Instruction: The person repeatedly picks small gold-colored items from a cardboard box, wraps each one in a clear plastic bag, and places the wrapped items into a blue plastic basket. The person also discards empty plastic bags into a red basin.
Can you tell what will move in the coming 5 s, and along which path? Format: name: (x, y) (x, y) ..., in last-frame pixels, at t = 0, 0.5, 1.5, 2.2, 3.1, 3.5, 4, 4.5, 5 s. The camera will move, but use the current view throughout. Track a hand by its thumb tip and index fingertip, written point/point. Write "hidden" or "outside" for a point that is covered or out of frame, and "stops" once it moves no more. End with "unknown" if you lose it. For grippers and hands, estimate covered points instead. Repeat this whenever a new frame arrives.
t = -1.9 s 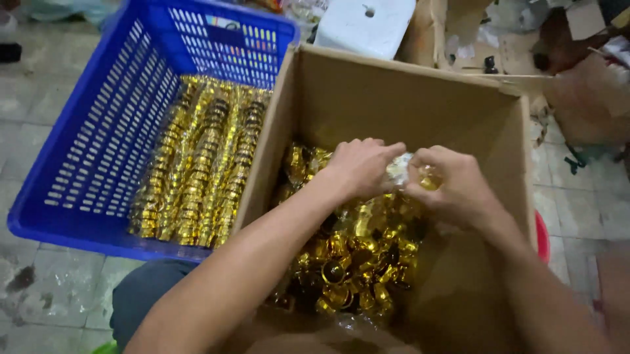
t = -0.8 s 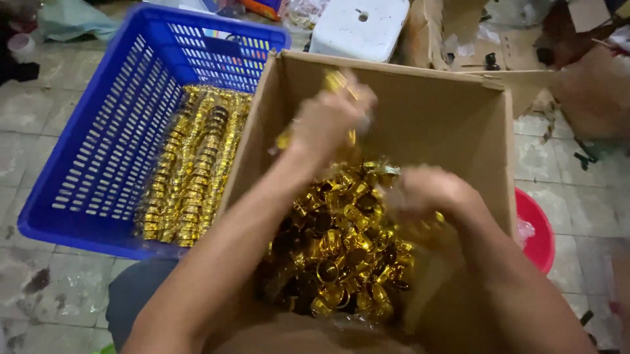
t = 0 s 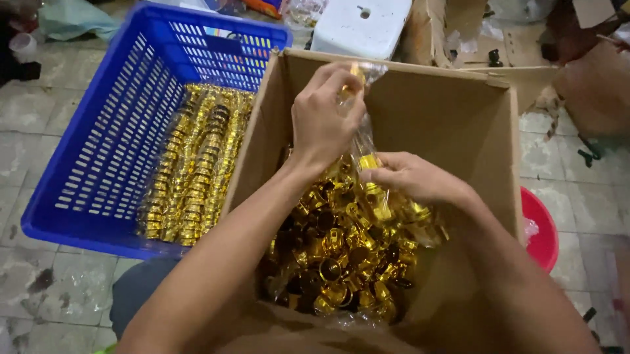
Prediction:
clear plastic bag: (362, 133) (371, 133) (380, 139) (394, 168) (390, 140) (382, 144) (407, 118) (411, 132) (411, 125)
gold plastic cap: (366, 162) (375, 119) (375, 156) (384, 176) (375, 153) (370, 155) (377, 132) (361, 132) (381, 103)
left hand: (360, 99)/(359, 94) (370, 108)/(365, 101) (384, 118)/(382, 120) (383, 143)/(382, 146) (378, 127)/(368, 138) (370, 103)/(359, 124) (384, 166)/(389, 144) (375, 159)/(381, 114) (371, 88)/(378, 70)
right hand: (362, 170)/(364, 181) (371, 204)/(395, 137) (370, 185)/(366, 184) (395, 135)/(393, 158) (393, 142)/(401, 136) (382, 153)/(393, 153) (437, 117)/(421, 130) (436, 134)/(420, 118) (406, 141)/(408, 126)

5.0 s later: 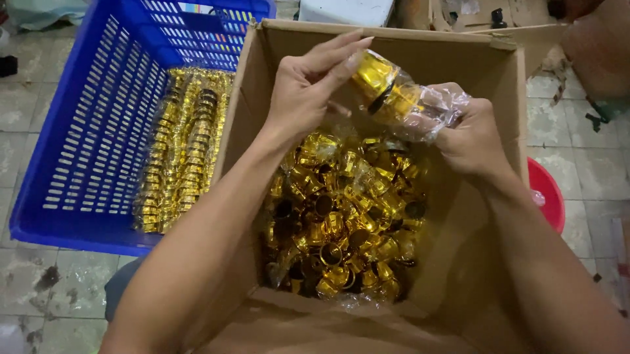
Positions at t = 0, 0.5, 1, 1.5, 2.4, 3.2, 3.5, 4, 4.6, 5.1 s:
clear plastic bag: (408, 101) (352, 83) (395, 102) (412, 90) (385, 137) (473, 215) (477, 213) hidden hidden hidden
gold plastic cap: (374, 77) (308, 55) (352, 88) (387, 81) hidden hidden hidden hidden hidden hidden
clear plastic bag: hidden hidden hidden hidden hidden hidden hidden (363, 157) (371, 145) (310, 99)
gold plastic cap: hidden hidden hidden hidden hidden hidden hidden (359, 156) (382, 130) (315, 83)
left hand: (361, 60)/(369, 38) (300, 19)/(298, 27) (348, 53)/(336, 73) (360, 65)/(366, 70) (380, 96)/(367, 115) (336, 208)/(375, 193) (340, 194)/(353, 185) (369, 171)/(362, 146) (402, 150)/(397, 117) (342, 112)/(333, 80)
right hand: (404, 119)/(406, 101) (409, 147)/(410, 131) (393, 118)/(387, 98) (396, 111)/(429, 76) (395, 140)/(390, 111) (452, 226)/(461, 223) (453, 222)/(455, 221) (500, 218)/(502, 202) (391, 231)/(397, 140) (493, 104)/(467, 101)

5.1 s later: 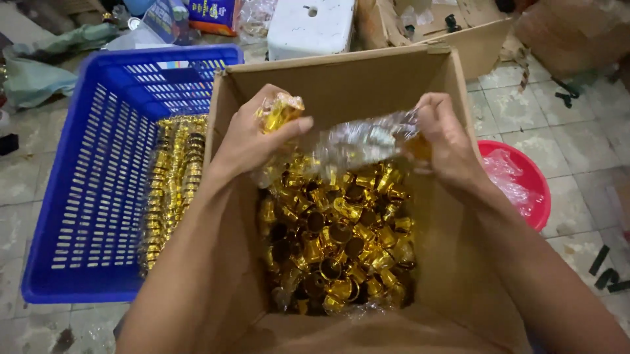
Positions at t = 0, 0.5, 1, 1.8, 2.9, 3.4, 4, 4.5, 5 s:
clear plastic bag: (279, 128) (319, 151) (319, 150) (315, 129) (311, 113) (354, 132) (374, 155) (349, 121) (325, 112)
gold plastic cap: (281, 113) (304, 121) (301, 125) (271, 107) (268, 94) (325, 119) (344, 157) (324, 116) (304, 111)
gold plastic stem piece: hidden (320, 156) (315, 157) (296, 135) (375, 143) hidden hidden hidden hidden
left hand: (308, 134)/(296, 108) (277, 92)/(307, 84) (272, 93)/(299, 97) (236, 87)/(275, 87) (247, 74)/(257, 77) (302, 95)/(303, 95) (336, 124)/(338, 145) (297, 87)/(304, 102) (257, 76)/(273, 111)
right hand: (429, 105)/(413, 106) (329, 207)/(331, 160) (321, 199)/(343, 186) (358, 148)/(366, 144) (380, 149)/(386, 141) (369, 153)/(358, 142) (368, 160)/(370, 160) (382, 134)/(385, 130) (373, 142)/(366, 131)

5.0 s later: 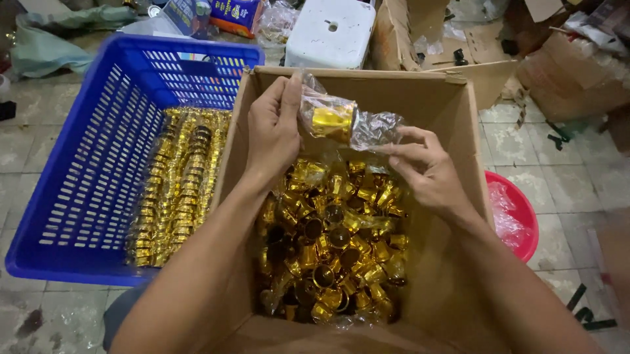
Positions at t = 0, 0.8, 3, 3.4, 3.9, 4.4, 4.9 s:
clear plastic bag: (352, 123) (373, 158) (449, 223) (447, 221) hidden hidden hidden
gold plastic cap: (333, 119) (366, 151) hidden hidden hidden hidden hidden
clear plastic bag: hidden hidden hidden (349, 165) (355, 113) (316, 109) (357, 140)
gold plastic cap: hidden hidden hidden (349, 166) (344, 142) (334, 133) (362, 136)
left hand: (298, 80)/(305, 115) (319, 106)/(325, 136) unknown
right hand: (391, 157)/(385, 146) (361, 184)/(383, 182) (426, 229)/(430, 214) (452, 231)/(450, 220) (488, 199)/(485, 192) (321, 178)/(339, 103) (345, 154)/(351, 131)

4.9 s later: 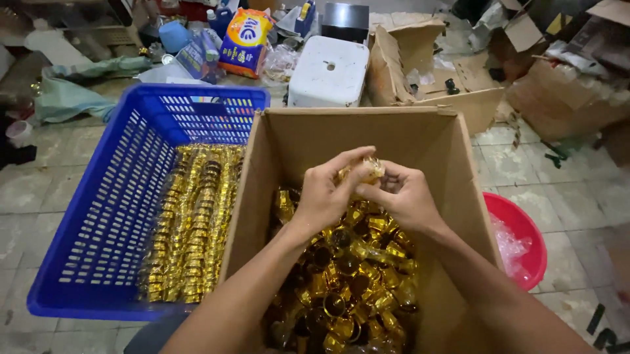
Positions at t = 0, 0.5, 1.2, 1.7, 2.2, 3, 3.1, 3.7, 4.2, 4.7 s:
clear plastic bag: (362, 175) (357, 200) (354, 203) (372, 220) (352, 176) (349, 178) (354, 182) (337, 173) (366, 198) (345, 206)
gold plastic cap: (366, 171) (364, 175) (360, 189) (376, 198) (348, 165) (335, 162) (329, 156) (322, 155) (368, 176) (353, 181)
left hand: (373, 171)/(376, 148) (359, 154)/(370, 146) (367, 160)/(372, 161) (374, 165)/(381, 166) (362, 151)/(351, 139) (338, 138)/(328, 153) (343, 143)/(327, 148) (324, 131)/(315, 144) (373, 181)/(362, 151) (353, 153)/(354, 153)
right hand: (352, 187)/(356, 166) (361, 183)/(369, 155) (378, 177)/(377, 176) (388, 162)/(393, 167) (343, 213)/(353, 170) (347, 210)/(350, 182) (352, 217)/(354, 180) (367, 205)/(373, 204) (343, 208)/(354, 177) (347, 216)/(355, 171)

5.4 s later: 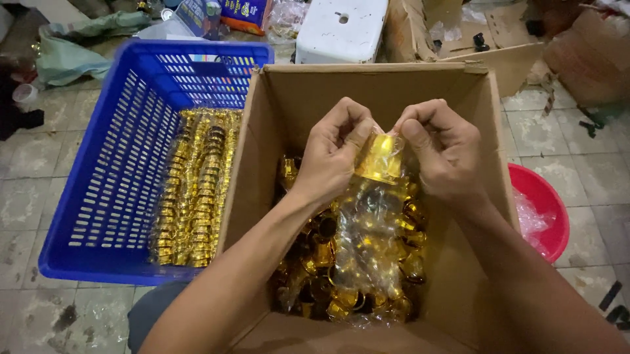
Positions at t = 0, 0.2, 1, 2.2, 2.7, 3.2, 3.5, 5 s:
clear plastic bag: (372, 206) (380, 203) (389, 158) (512, 221) (473, 227) (469, 220) hidden hidden
gold plastic cap: (380, 159) (383, 180) (376, 181) hidden hidden hidden hidden hidden
left hand: (370, 121)/(372, 128) (375, 123)/(379, 130) (368, 161)/(374, 172) (372, 178)/(355, 184) (348, 217)/(346, 203) (334, 221)/(332, 203) (338, 186)/(329, 167) (351, 134)/(337, 114)
right hand: (407, 118)/(399, 127) (402, 122)/(397, 128) (428, 120)/(419, 128) (500, 223)/(521, 212) (448, 235)/(463, 217) (470, 229)/(474, 215) (504, 218)/(494, 209) (368, 242)/(381, 237)

